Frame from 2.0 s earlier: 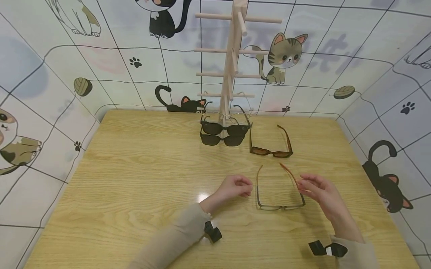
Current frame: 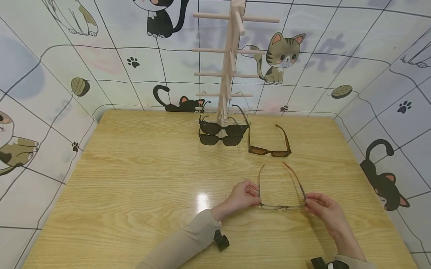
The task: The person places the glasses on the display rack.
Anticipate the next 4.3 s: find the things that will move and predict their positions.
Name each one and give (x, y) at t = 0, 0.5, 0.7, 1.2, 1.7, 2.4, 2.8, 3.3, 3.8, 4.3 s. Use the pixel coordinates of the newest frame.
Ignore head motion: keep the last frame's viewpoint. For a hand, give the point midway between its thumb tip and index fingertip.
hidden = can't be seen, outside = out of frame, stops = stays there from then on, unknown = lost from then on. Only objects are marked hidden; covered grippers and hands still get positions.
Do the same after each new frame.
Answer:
clear-lens glasses with orange temple tips: (283, 207) (287, 202) (287, 200) (289, 192) (292, 182) (295, 161) (293, 151) (289, 141) (280, 132) (263, 124)
left hand: (263, 196) (266, 191) (266, 188) (267, 180) (268, 170) (269, 150) (266, 139) (261, 129) (251, 120) (233, 113)
right hand: (308, 198) (314, 195) (315, 194) (319, 187) (323, 176) (326, 152) (324, 141) (319, 131) (311, 121) (294, 110)

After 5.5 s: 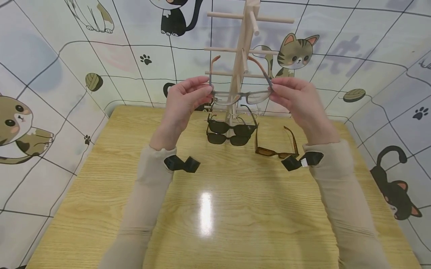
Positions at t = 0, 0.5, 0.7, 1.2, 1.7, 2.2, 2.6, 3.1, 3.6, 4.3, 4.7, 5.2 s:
left hand: (213, 84) (213, 80) (213, 82) (213, 84) (212, 84) (208, 90) (212, 103) (219, 117) (228, 132) (244, 149) (255, 158) (262, 159)
right hand: (274, 84) (269, 84) (268, 85) (268, 87) (268, 87) (271, 90) (274, 96) (279, 108) (284, 123) (297, 140) (305, 145) (307, 152)

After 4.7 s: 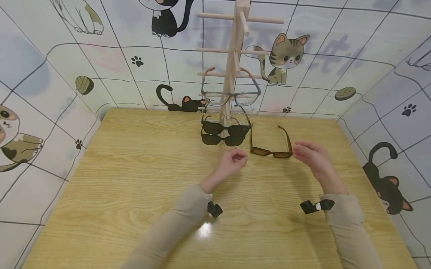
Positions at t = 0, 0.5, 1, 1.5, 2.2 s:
left hand: (250, 158) (257, 159) (256, 152) (256, 147) (257, 148)

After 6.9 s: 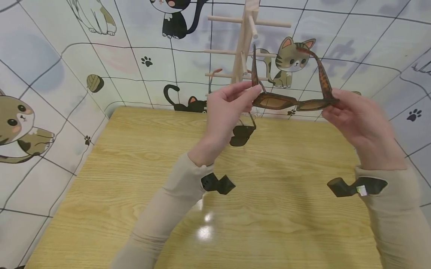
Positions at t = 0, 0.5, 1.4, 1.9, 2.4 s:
brown tortoiseshell sunglasses: (297, 103) (274, 89) (247, 67) (246, 68) hidden
left hand: (260, 86) (236, 74) (211, 55) (212, 57) unknown
right hand: (334, 94) (308, 78) (281, 57) (278, 60) unknown

